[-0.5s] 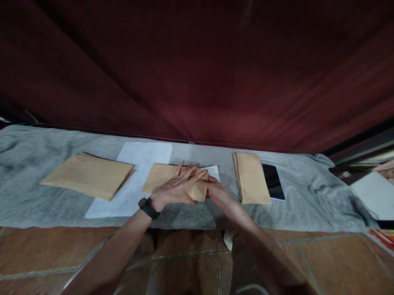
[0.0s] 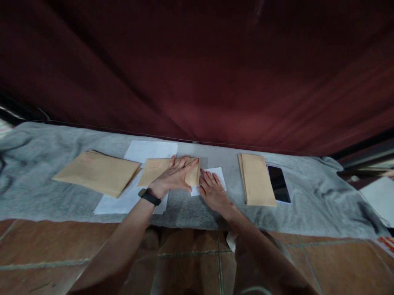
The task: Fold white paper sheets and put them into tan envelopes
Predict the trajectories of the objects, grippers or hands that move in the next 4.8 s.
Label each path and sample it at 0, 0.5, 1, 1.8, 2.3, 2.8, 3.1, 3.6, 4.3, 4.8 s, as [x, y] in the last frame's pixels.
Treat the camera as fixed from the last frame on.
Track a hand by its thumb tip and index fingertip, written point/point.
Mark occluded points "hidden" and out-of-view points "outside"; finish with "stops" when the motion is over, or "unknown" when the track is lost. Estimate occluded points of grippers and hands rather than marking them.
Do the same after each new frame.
tan envelope: [169, 172] [165, 174] [167, 176] [182, 167] [192, 158] stops
folded white paper: [208, 181] [206, 182] [207, 181] [207, 182] [207, 183] [204, 183] [206, 183] [207, 182] [212, 189] [212, 188]
left hand: [190, 190]/[197, 161] [188, 192]/[194, 163] [189, 193]/[196, 164] [207, 194]/[218, 175] [221, 205]/[219, 185] [217, 203]/[214, 184] [212, 198]/[209, 180] [208, 196]/[202, 178] [213, 200]/[208, 184] [206, 195]/[206, 179]
right hand: [198, 188]/[196, 177] [208, 184]/[208, 172] [210, 179]/[207, 169] [210, 173]/[209, 174] [217, 163]/[214, 161] [211, 175]/[210, 165] [213, 177]/[214, 165] [222, 177]/[224, 164] [230, 184]/[231, 174] [211, 194]/[211, 180]

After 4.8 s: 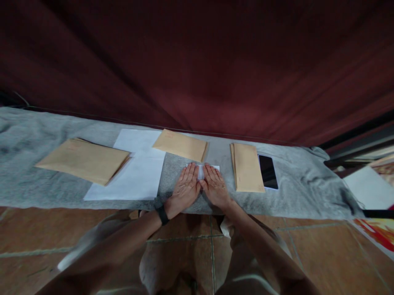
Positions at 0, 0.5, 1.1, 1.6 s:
left hand: [197, 183]/[198, 168] [190, 180]/[188, 165] [189, 168]/[185, 154] [190, 169]/[183, 156]
right hand: [202, 181]/[203, 168] [208, 181]/[212, 167] [203, 159]/[199, 155] [202, 157]/[200, 147]

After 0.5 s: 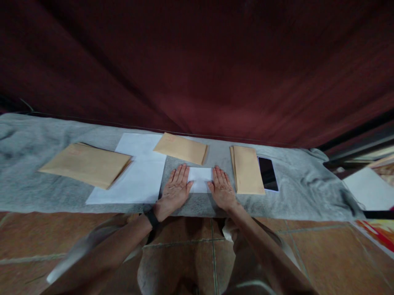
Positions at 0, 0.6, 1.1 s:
left hand: [191, 183]/[189, 168] [190, 171]/[186, 157] [190, 171]/[184, 159]
right hand: [209, 183]/[212, 170] [203, 162]/[199, 158] [203, 160]/[201, 150]

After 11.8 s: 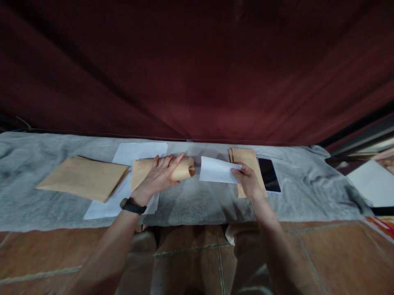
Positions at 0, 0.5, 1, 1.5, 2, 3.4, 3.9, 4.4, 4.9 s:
tan envelope: [163, 172] [163, 172] [165, 172] [170, 174] [176, 175] [181, 177] stops
folded white paper: [220, 171] [212, 172] [211, 172] [209, 175] [208, 177] hidden hidden hidden hidden
left hand: [177, 180]/[183, 154] [178, 181]/[185, 156] [180, 183]/[188, 157] [186, 188]/[193, 160] [191, 191]/[199, 163] [195, 195]/[203, 171] [196, 196]/[202, 172] [199, 196]/[204, 174] unknown
right hand: [232, 171]/[231, 168] [226, 173]/[219, 170] [219, 171]/[221, 176] [221, 171]/[223, 177] [207, 175]/[208, 182] [209, 179]/[207, 181] [210, 178]/[208, 178] [211, 179]/[209, 179] [213, 179]/[208, 181]

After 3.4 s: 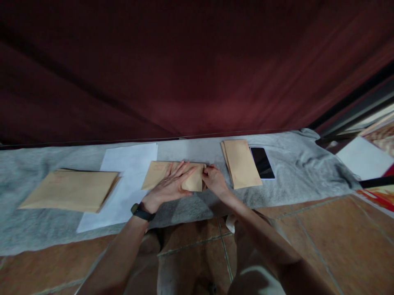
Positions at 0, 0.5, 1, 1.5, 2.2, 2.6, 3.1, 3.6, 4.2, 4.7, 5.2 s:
tan envelope: [174, 176] [174, 177] [174, 177] [175, 177] [175, 177] [175, 177] [174, 178] [174, 177] [175, 177] [196, 162] [190, 177]
right hand: [204, 175]/[201, 177] [204, 174]/[203, 174] [205, 175]/[203, 175] [207, 175]/[203, 177] [207, 175]/[203, 177] [207, 172]/[203, 172] [205, 169]/[202, 166] [205, 166]/[201, 164] [202, 171]/[201, 170] [210, 182]/[214, 181] [204, 195]/[209, 197]

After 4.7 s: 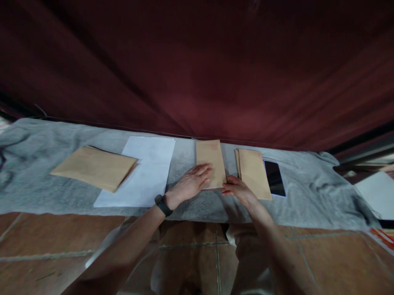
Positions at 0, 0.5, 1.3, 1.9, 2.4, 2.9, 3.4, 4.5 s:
tan envelope: [211, 164] [202, 177] stops
left hand: [209, 180]/[214, 171] [208, 166]/[209, 154] [214, 192]/[218, 178] [213, 218]/[219, 199] [210, 212]/[219, 202] [200, 187]/[206, 186] [204, 175]/[206, 164] [207, 205]/[213, 194]
right hand: [221, 186]/[225, 185] [213, 197]/[217, 200] [218, 187]/[218, 191] [220, 178]/[220, 183] [201, 176]/[198, 167] [196, 197]/[188, 190] [203, 205]/[196, 204] [213, 198]/[210, 197]

